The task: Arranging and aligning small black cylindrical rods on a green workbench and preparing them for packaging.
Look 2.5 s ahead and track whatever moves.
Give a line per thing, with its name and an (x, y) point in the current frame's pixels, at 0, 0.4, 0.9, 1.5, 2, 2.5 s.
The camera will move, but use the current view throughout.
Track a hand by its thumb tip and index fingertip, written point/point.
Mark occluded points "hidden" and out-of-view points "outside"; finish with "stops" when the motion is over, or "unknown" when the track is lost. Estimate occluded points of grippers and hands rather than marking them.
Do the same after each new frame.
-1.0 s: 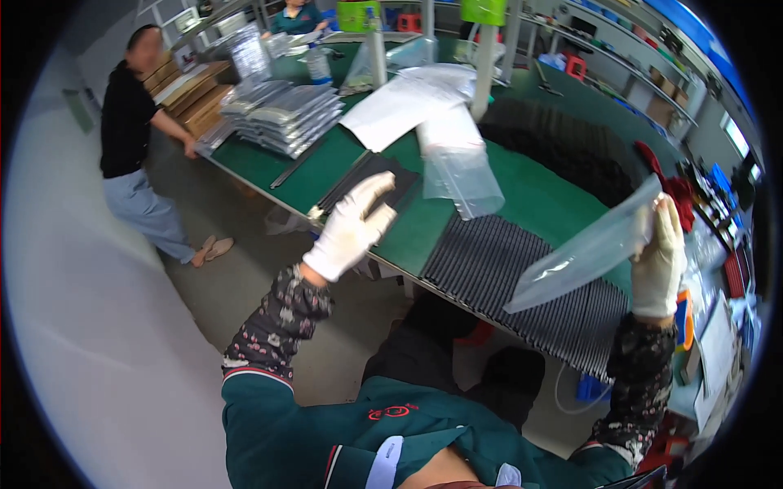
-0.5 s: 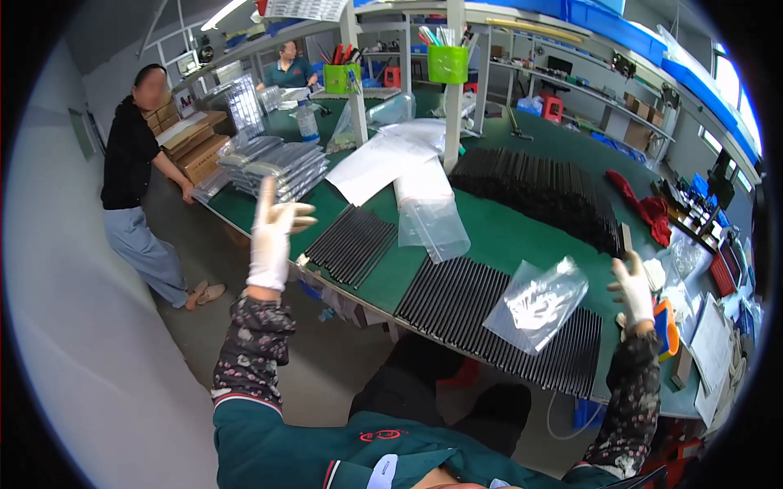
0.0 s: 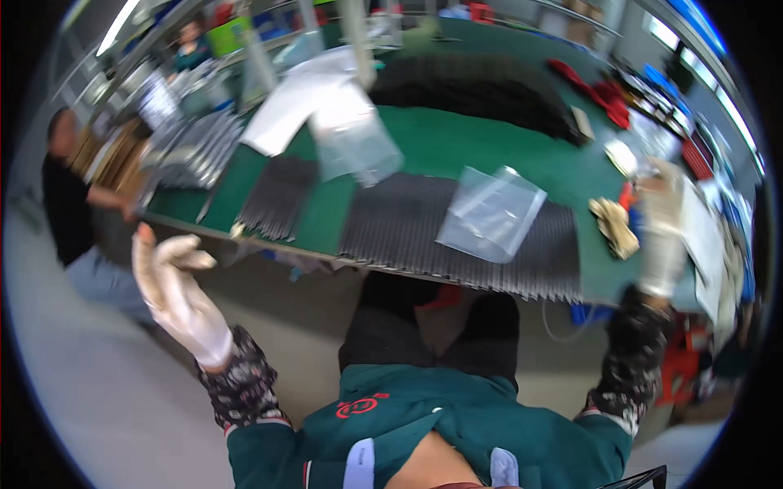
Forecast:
clear plastic zip bag: (492, 214) (498, 212) (501, 211) (423, 258) (371, 268) (405, 282)
left hand: (168, 267)/(149, 233) (389, 295)/(388, 260) (408, 282)/(411, 252) (417, 275)/(423, 273) (426, 322)/(425, 304) (440, 320)/(434, 314)
right hand: (626, 201)/(630, 179) (491, 232)/(495, 223) (501, 235)/(503, 233) (462, 323)/(458, 311) (420, 345)/(427, 289) (469, 333)/(448, 313)

